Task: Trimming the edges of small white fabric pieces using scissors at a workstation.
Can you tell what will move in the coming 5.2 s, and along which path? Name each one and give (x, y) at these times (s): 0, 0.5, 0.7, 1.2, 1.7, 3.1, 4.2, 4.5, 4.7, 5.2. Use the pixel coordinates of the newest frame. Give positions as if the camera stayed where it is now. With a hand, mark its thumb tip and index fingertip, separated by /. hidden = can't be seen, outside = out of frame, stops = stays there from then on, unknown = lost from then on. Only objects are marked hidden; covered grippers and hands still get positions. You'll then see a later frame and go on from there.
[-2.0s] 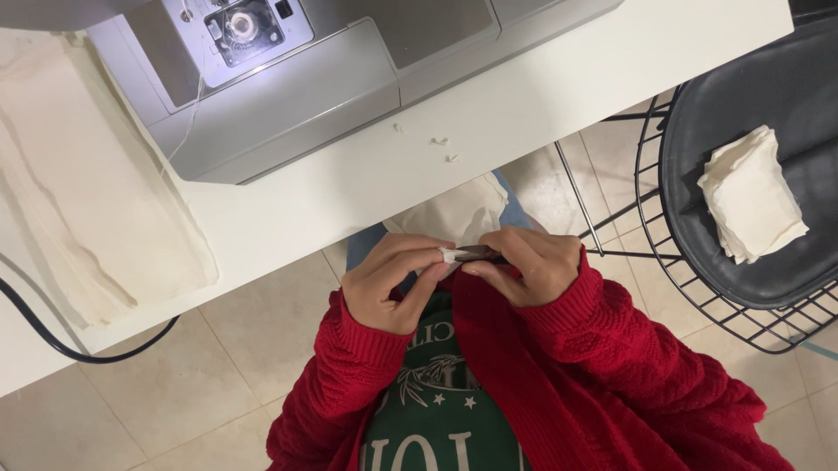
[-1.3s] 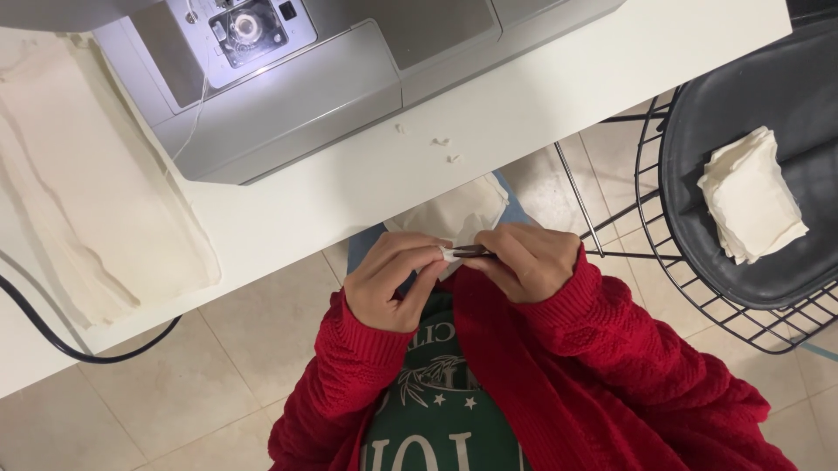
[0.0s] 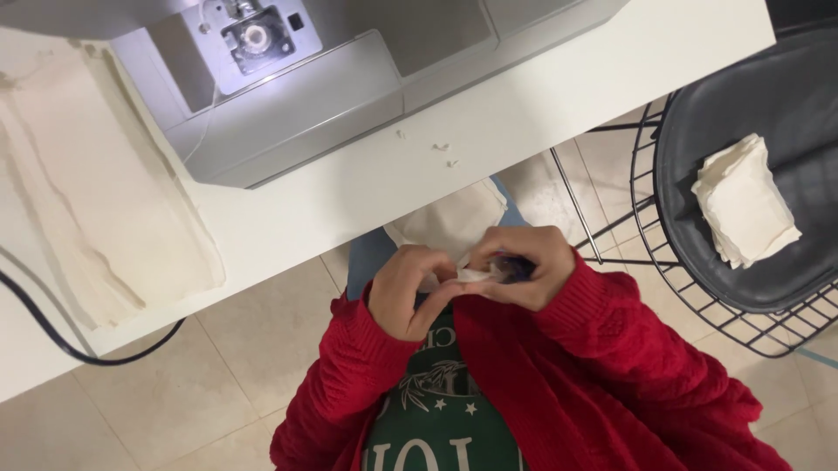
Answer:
small dark thread scissors: (512, 267) (590, 217) (571, 215) (517, 254) (491, 286) (523, 270) (521, 269) (494, 269) (480, 263) (481, 281)
small white fabric piece: (469, 273) (495, 262) (489, 271) (454, 273) (457, 266) (450, 254) (468, 267) (459, 280) (460, 284) (453, 278)
left hand: (463, 281)/(456, 267) (440, 300)/(430, 288) (449, 309)/(439, 284) (431, 281)/(438, 266) (431, 287)/(438, 271) (441, 281)/(449, 267) (431, 278)/(438, 269) (434, 294)/(441, 283) (442, 293)/(443, 284) (439, 292)/(436, 284)
right hand: (468, 291)/(477, 277) (558, 208)/(561, 207) (540, 207)/(545, 207) (504, 268)/(501, 259) (470, 293)/(479, 298) (479, 311)/(481, 260) (477, 280)/(474, 232) (459, 269)/(467, 269) (456, 269)/(457, 273) (462, 292)/(478, 270)

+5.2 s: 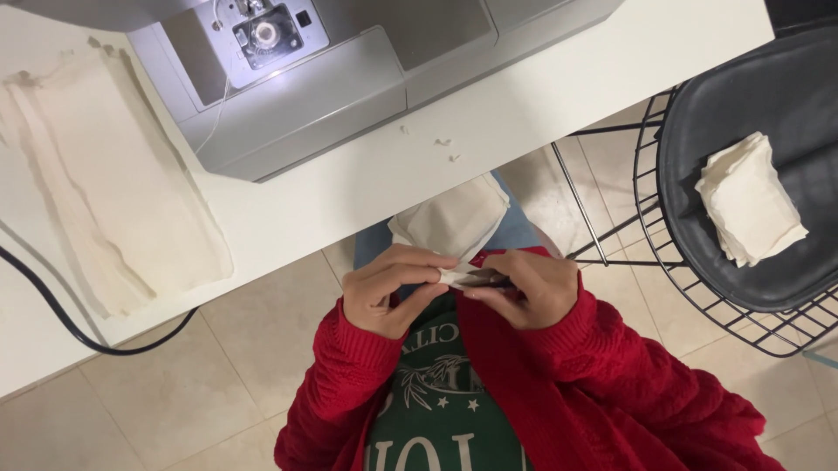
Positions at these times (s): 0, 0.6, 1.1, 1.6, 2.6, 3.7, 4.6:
small dark thread scissors: (484, 277) (485, 276) (484, 273) (485, 273) (477, 276) (799, 259) (791, 226)
small white fabric piece: (457, 273) (458, 274) (459, 271) (462, 269) (486, 257) (713, 235) (732, 213)
left hand: (443, 287)/(440, 279) (449, 284)/(444, 277) (451, 281)/(447, 277) (456, 279)/(453, 276) (461, 281)/(459, 281) (456, 258)/(452, 215) (386, 228)/(382, 219)
right hand: (466, 288)/(481, 266) (469, 283)/(483, 269) (468, 277)/(483, 265) (468, 274)/(483, 264) (468, 281)/(485, 271) (752, 233)/(760, 233) (764, 204)/(793, 201)

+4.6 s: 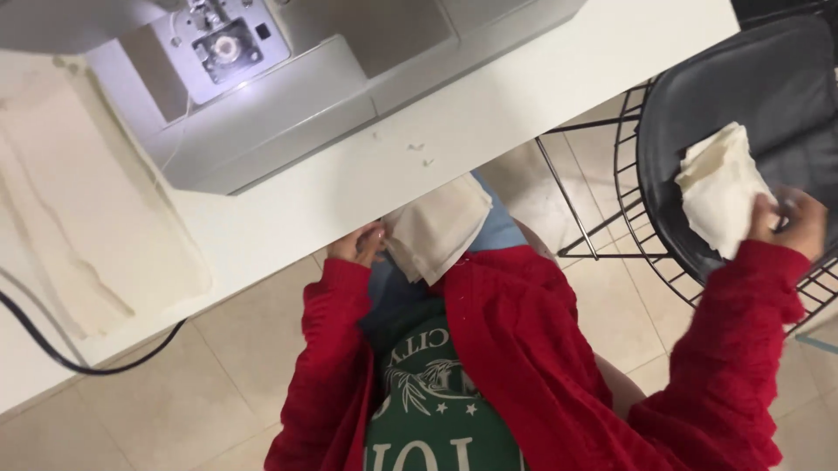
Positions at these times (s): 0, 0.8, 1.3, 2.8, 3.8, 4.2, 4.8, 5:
small dark thread scissors: (784, 215) (446, 257) (483, 211) (470, 260) (481, 250) (458, 265) stops
small white fabric piece: (437, 229) (441, 224) (436, 229) (442, 233) (452, 235) stops
left hand: (381, 231)/(377, 222) (397, 240)/(401, 237) (393, 239)/(396, 231) (397, 232)/(402, 221) (415, 258)/(416, 246) (420, 271)/(420, 253) (420, 282)/(428, 259) (431, 267)/(428, 255)
right hand: (757, 194)/(785, 189) (426, 264)/(422, 255) (472, 222)/(459, 201) (447, 261)/(444, 256) (456, 265)/(465, 241) (437, 273)/(455, 268) stops

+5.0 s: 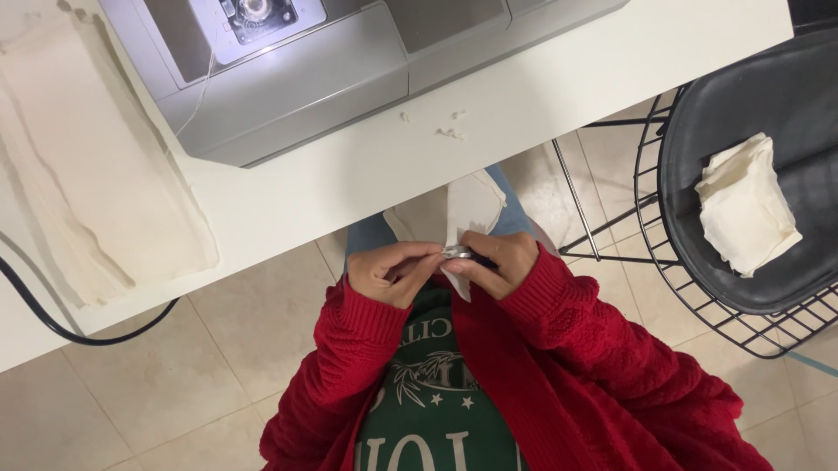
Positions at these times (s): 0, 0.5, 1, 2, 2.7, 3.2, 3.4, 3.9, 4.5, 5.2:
small dark thread scissors: (466, 254) (486, 247) (478, 262) (461, 262) (512, 245) (555, 260) (514, 255) (493, 265) (476, 261) (477, 261)
small white fabric piece: (469, 230) (465, 230) (465, 229) (469, 228) (453, 253) (481, 279) (480, 284) (465, 275) (467, 278) (466, 268)
left hand: (440, 260)/(437, 249) (438, 254)/(434, 246) (440, 258)/(434, 248) (445, 262)/(444, 250) (467, 284)/(446, 232) (452, 285)/(453, 269) (452, 284)/(454, 276) (444, 273)/(443, 264) stops
right hand: (447, 265)/(464, 262) (467, 260)/(481, 269) (456, 272)/(473, 276) (465, 258)/(482, 297) (486, 257)/(484, 242) (520, 252)/(499, 216) (478, 259)/(469, 229) (472, 280)/(472, 254) (460, 274)/(474, 264) (466, 277)/(478, 270)

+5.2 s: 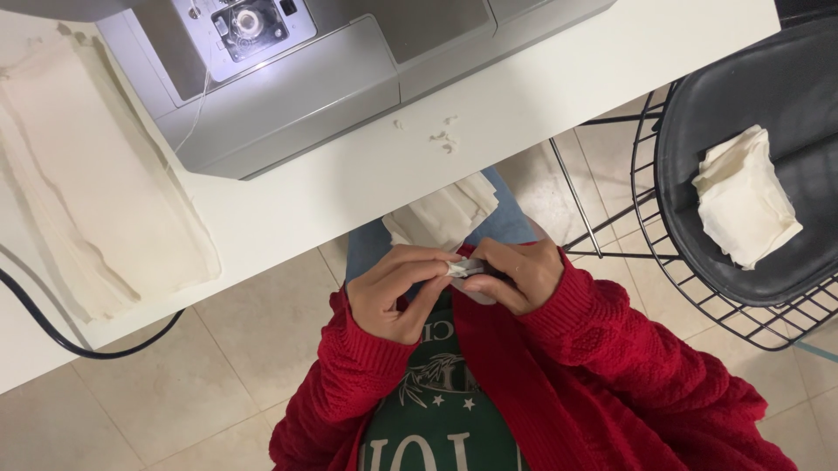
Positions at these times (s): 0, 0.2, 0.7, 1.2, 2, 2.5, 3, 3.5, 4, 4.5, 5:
small dark thread scissors: (474, 267) (474, 267) (479, 263) (477, 258) (478, 255) (486, 253) (497, 226) (496, 229) (511, 226) (491, 252) (485, 253)
small white fabric piece: (462, 275) (458, 270) (463, 268) (466, 262) (469, 259) (462, 249) (470, 246) (471, 244) (462, 242) (457, 251) (458, 251)
left hand: (444, 278)/(446, 271) (446, 275)/(449, 269) (451, 267)/(455, 264) (454, 260)/(460, 261) (461, 258)/(464, 257) (450, 252)/(456, 253) (450, 246)/(458, 245) (448, 246)/(454, 246) (441, 257)/(442, 246) (444, 267)/(445, 258) (452, 259)/(452, 257)
right hand: (463, 283)/(476, 275) (463, 281)/(476, 276) (470, 278)/(480, 272) (468, 268)/(482, 271) (472, 263)/(482, 269) (472, 270)/(485, 265) (480, 235)/(485, 230) (459, 227)/(462, 216) (479, 231)/(486, 208) (473, 262)/(490, 245) (472, 257)/(490, 245)

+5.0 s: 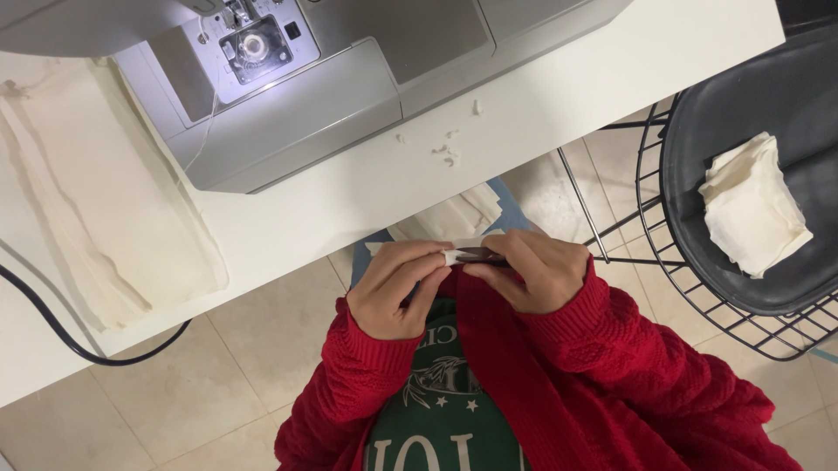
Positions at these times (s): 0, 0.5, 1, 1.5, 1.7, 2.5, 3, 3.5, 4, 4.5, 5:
small dark thread scissors: (482, 256) (469, 262) (502, 268) (587, 203) (559, 205) (486, 270) (478, 252) (509, 242) (491, 256) (486, 261) (471, 266)
small white fabric piece: (454, 254) (462, 251) (471, 276) (510, 259) (494, 266) (468, 268) (467, 255) (467, 242) (447, 237) (446, 239) (454, 239)
left hand: (448, 262)/(448, 260) (449, 265)/(452, 266) (459, 282)/(462, 275) (458, 325)/(452, 302) (453, 312)/(448, 302) (444, 279)/(446, 259) (440, 268)/(441, 245) (440, 254)/(441, 240) (438, 269)/(435, 259) (443, 273)/(441, 259) (444, 284)/(440, 265)
right hand: (469, 260)/(487, 249) (462, 264)/(479, 256) (461, 297)/(462, 266) (559, 203)/(558, 197) (537, 200)/(537, 198) (465, 284)/(481, 273) (458, 257)/(479, 266) (482, 251)/(498, 244) (464, 264)/(493, 257) (461, 269)/(490, 261) (458, 266)/(488, 263)

